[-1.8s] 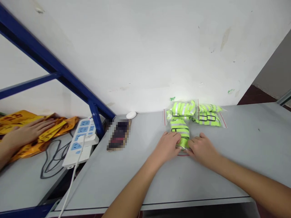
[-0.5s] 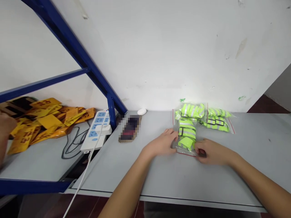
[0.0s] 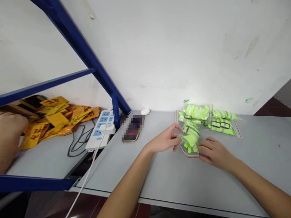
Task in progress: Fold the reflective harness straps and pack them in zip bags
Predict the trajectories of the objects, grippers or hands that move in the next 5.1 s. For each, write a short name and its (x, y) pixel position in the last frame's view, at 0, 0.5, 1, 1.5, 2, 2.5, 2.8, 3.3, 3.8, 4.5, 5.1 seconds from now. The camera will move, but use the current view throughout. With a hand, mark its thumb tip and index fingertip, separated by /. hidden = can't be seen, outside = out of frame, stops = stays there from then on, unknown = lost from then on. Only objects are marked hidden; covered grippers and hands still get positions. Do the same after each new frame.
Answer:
zip bag with neon reflective harness: (191, 139) (200, 145) (203, 143) (202, 147) (197, 147) (200, 148) (200, 146) (201, 147) stops
left hand: (182, 140)/(182, 134) (199, 156)/(198, 144) (203, 146)/(206, 145) (204, 149)/(209, 146) (202, 152)/(195, 128) (201, 144)/(202, 137) (195, 140)/(198, 133) (202, 146)/(202, 138) (200, 145)/(192, 128) (197, 144)/(198, 141) (204, 150)/(198, 153)
right hand: (200, 153)/(198, 154) (219, 149)/(217, 150) (218, 147)/(215, 151) (214, 154)/(214, 153) (218, 147)/(213, 148) (217, 139)/(214, 139) (212, 139)/(212, 139) (213, 138)/(214, 142) (211, 141)/(215, 149) (208, 141)/(209, 140) (208, 140)/(209, 144)

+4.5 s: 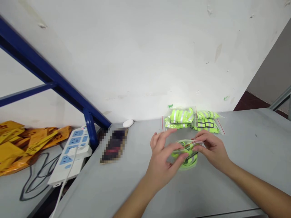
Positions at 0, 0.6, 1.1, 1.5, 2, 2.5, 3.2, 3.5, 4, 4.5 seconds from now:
zip bag with neon reflective harness: (187, 155) (188, 156) (186, 156) (186, 156) (189, 148) (188, 150) (190, 155) stops
left hand: (183, 151)/(183, 148) (190, 157)/(185, 161) (185, 151)/(182, 153) (185, 150)/(178, 144) (174, 137)/(175, 136) (175, 139)/(177, 138) (188, 149)/(189, 142) (190, 148)/(192, 145) (188, 147)/(190, 145) (185, 145)/(186, 144)
right hand: (193, 147)/(194, 145) (193, 146)/(194, 149) (194, 145)/(195, 147) (198, 144)/(198, 147) (200, 132)/(202, 138) (199, 136)/(200, 139) (196, 144)/(195, 146) (194, 145)/(194, 147) (196, 147)/(195, 143) (199, 142)/(199, 142)

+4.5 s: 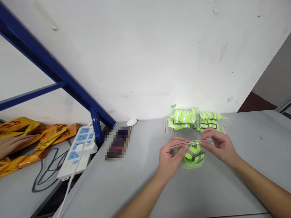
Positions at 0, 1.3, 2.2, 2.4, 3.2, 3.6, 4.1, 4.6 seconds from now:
zip bag with neon reflective harness: (192, 154) (193, 155) (193, 155) (193, 155) (195, 159) (197, 160) (196, 158) (195, 157)
left hand: (188, 145)/(189, 145) (188, 147)/(190, 146) (188, 147)/(188, 147) (188, 147)/(188, 148) (192, 152)/(193, 151) (194, 154)/(196, 153) (192, 153)/(194, 153) (192, 150)/(193, 151)
right hand: (202, 143)/(202, 143) (203, 147)/(204, 146) (202, 145)/(201, 145) (203, 145)/(202, 146) (200, 151)/(202, 154) (198, 155)/(197, 153) (197, 155)/(196, 151) (197, 152)/(199, 154)

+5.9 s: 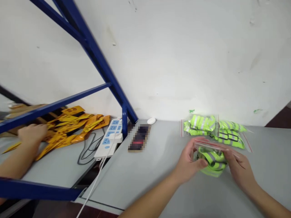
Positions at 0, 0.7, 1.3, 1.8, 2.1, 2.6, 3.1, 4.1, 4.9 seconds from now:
zip bag with neon reflective harness: (212, 160) (207, 154) (198, 156) (197, 157) (196, 157) (196, 156) (192, 154) (211, 119) (213, 118)
left hand: (211, 163)/(207, 140) (217, 171)/(213, 150) (205, 177)/(198, 141) (195, 149)/(194, 140) (195, 149)/(193, 138) (196, 150)/(189, 138) (185, 143)/(184, 134) (182, 139)/(184, 136) (206, 125)/(197, 119)
right hand: (223, 148)/(214, 149) (211, 150)/(207, 138) (193, 160)/(199, 151) (192, 161)/(193, 143) (193, 162)/(193, 145) (194, 161)/(195, 145) (193, 168)/(194, 142) (210, 123)/(209, 112) (224, 147)/(221, 138)

